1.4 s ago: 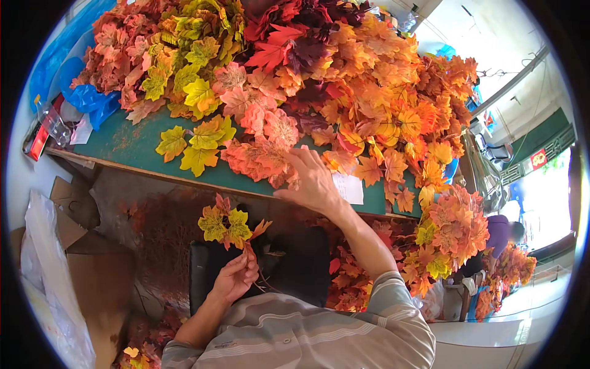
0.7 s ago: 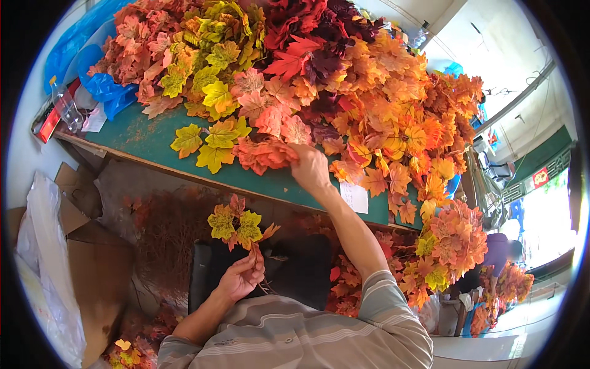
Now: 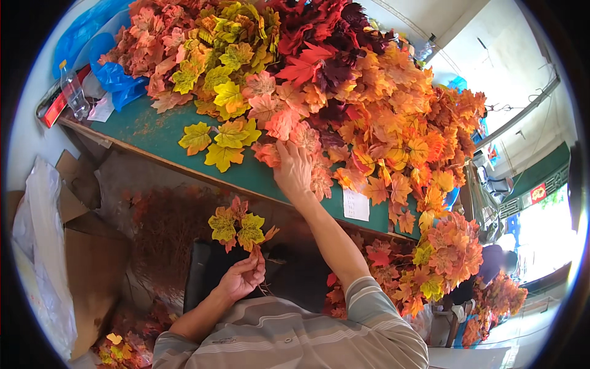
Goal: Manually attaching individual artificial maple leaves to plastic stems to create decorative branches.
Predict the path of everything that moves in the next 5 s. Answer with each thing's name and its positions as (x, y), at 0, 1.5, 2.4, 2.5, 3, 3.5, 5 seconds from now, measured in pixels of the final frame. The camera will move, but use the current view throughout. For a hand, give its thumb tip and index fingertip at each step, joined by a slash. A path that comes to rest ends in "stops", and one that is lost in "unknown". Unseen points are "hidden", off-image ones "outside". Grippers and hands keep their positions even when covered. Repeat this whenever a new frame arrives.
coral-orange maple leaf: hidden hidden hidden (318, 160) (315, 161) (361, 127) (278, 292)
left hand: (252, 262)/(258, 257) (250, 258)/(256, 255) (247, 257)/(253, 255) (248, 259)/(254, 257) (249, 258)/(255, 256) (248, 258)/(255, 257) (277, 270)/(277, 270)
right hand: (277, 163)/(281, 139) (310, 156)/(311, 150) (304, 164)/(315, 154) (336, 153)/(342, 150) (341, 149)/(337, 152) (364, 152)/(366, 150) (283, 277)/(284, 273)

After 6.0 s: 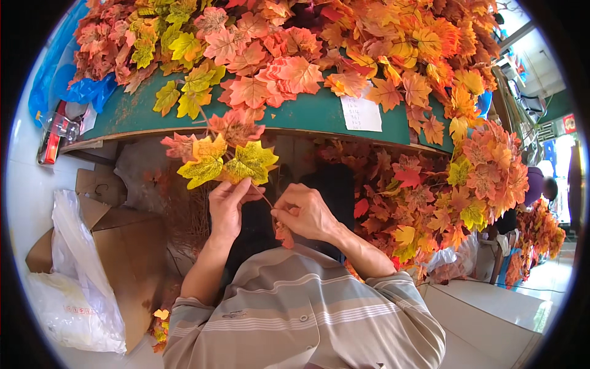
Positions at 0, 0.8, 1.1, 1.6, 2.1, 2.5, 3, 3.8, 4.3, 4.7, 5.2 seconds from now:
artificial maple branch: (229, 161) (255, 162) (259, 173) (265, 187) (257, 184) (257, 180) (258, 181) (254, 174) (245, 186) (247, 187) (249, 189)
coral-orange maple leaf: (284, 233) (306, 226) (307, 227) (300, 208) (291, 207) (292, 201) (292, 196) (292, 173) (293, 180) (295, 183) (298, 184)
yellow-orange maple leaf: hidden hidden hidden hidden hidden hidden (408, 41) (336, 200) (290, 226) stops
left hand: (244, 180)/(250, 179) (282, 213)/(289, 211) (285, 226)/(290, 228) (277, 210)/(281, 211) (269, 205)/(273, 207) (270, 202)/(275, 202) (270, 201)/(275, 200) (270, 188)/(274, 184) (272, 201)/(273, 194) (276, 202)/(274, 200) (275, 210)/(274, 200)
right hand: (277, 211)/(280, 208) (300, 202)/(302, 202) (300, 213)/(301, 206) (404, 73)/(407, 72) (389, 67)/(390, 63) (410, 41)/(411, 39) (424, 37)/(424, 35) (344, 176)/(347, 174) (292, 208)/(290, 203) stops

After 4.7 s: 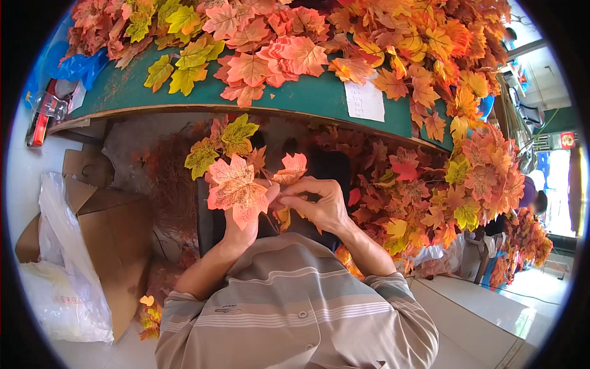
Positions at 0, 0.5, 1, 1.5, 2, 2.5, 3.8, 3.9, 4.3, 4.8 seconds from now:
artificial maple branch: (240, 171) (241, 174) (244, 175) (243, 177) (241, 177) (236, 182) (251, 161) (254, 163) (272, 167) (266, 166)
coral-orange maple leaf: (290, 169) (293, 170) (294, 171) (292, 172) (293, 172) (285, 182) (279, 149) (284, 156) (299, 176) (288, 172)
yellow-orange maple leaf: (283, 217) (282, 217) (283, 218) (281, 219) (280, 219) (281, 218) (280, 195) (279, 194) (282, 201) (273, 199)
left hand: (270, 189)/(268, 187) (268, 197)/(267, 186) (265, 200)/(268, 187) (268, 197)/(269, 188) (269, 201)/(271, 189) (270, 201)/(270, 192) (262, 190)/(264, 190) (256, 189)/(258, 189) (263, 192)/(267, 191) (254, 189)/(258, 188)
right hand: (287, 200)/(285, 194) (287, 199)/(285, 195) (289, 203)/(287, 198) (288, 203)/(286, 198) (288, 203)/(286, 198) (281, 204)/(281, 199) (289, 178)/(291, 169) (340, 149)/(341, 141) (404, 66)/(402, 64) (406, 25)/(406, 25)

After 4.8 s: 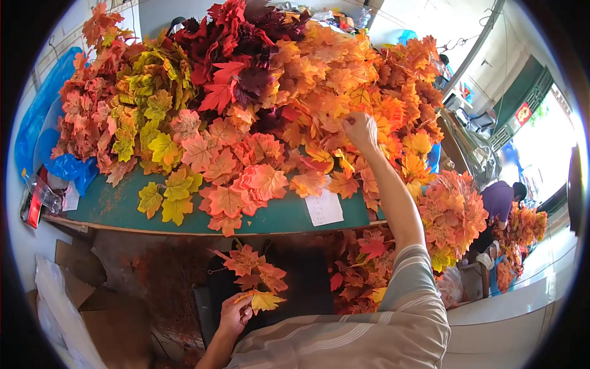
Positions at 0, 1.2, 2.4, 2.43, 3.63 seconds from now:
artificial maple branch: (254, 275) (251, 273) (242, 260) (243, 261) (226, 272)
coral-orange maple leaf: (273, 277) (272, 273) (257, 238) (254, 237) (222, 247)
yellow-orange maple leaf: (265, 301) (265, 297) (241, 262) (242, 260) (258, 261)
orange maple leaf: hidden (328, 105) (257, 286) (255, 286) (270, 313)
left hand: (248, 296)/(250, 294) (248, 293)/(250, 293) (242, 286)/(246, 277) (241, 285)/(246, 276) (244, 297)/(241, 288)
right hand: (345, 121)/(345, 120) (330, 100)/(334, 100) (269, 293)/(271, 292) (268, 290)/(270, 288) (254, 301)/(256, 300)

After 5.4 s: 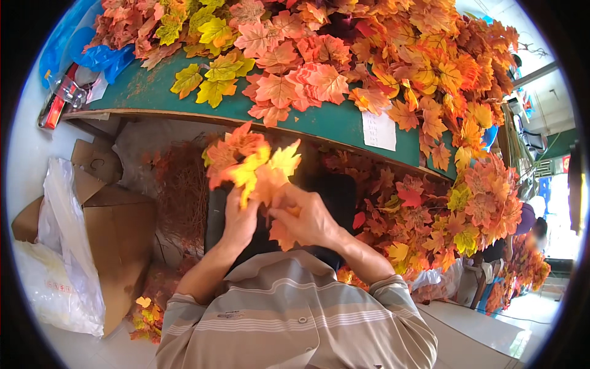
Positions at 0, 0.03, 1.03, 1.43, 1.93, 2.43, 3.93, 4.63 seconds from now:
artificial maple branch: (254, 166) (256, 163) (273, 162) (268, 164) (268, 179) (274, 182) stops
yellow-orange maple leaf: (247, 173) (258, 168) (291, 166) (259, 178) (248, 200) (259, 213) (262, 217) (264, 218)
orange maple leaf: (284, 232) (281, 234) (294, 228) (299, 225) (291, 227) (295, 228) stops
left hand: (258, 187)/(261, 179) (261, 187)/(263, 178) (270, 190)/(273, 185) (266, 188)/(268, 190) (268, 195)/(273, 198) (275, 204)/(279, 201) (277, 206)/(284, 198) (278, 207)/(284, 199)
right hand: (276, 212)/(279, 203) (273, 214)/(275, 205) (296, 223)/(298, 211) (293, 208)/(292, 203) (288, 209)/(287, 201) (292, 210)/(291, 201) (296, 208)/(295, 200) (297, 207)/(297, 201)

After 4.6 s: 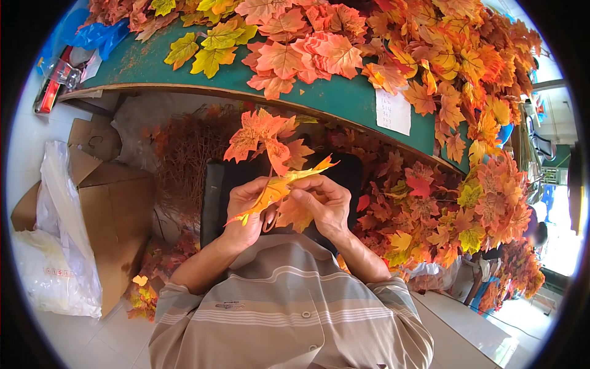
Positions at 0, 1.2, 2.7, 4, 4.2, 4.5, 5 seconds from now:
artificial maple branch: (274, 166) (282, 163) (288, 174) (267, 165) (275, 161) (284, 165) (297, 165)
yellow-orange maple leaf: (260, 201) (279, 192) (269, 162) (251, 149) (267, 141) (270, 144) (289, 147)
salmon maple leaf: hidden hidden (331, 50) (295, 174) (278, 188) (294, 215) (292, 216)
left hand: (275, 190)/(283, 180) (281, 186)/(290, 182) (274, 180)/(276, 185) (259, 162)/(263, 167) (275, 162)/(277, 166) (271, 165)/(275, 168) (277, 179)/(282, 183)
right hand: (297, 190)/(297, 183) (291, 186)/(291, 184) (319, 80)/(322, 73) (323, 189)/(320, 181) (293, 196)/(295, 187) (286, 199)/(290, 196) (289, 198)/(290, 193)

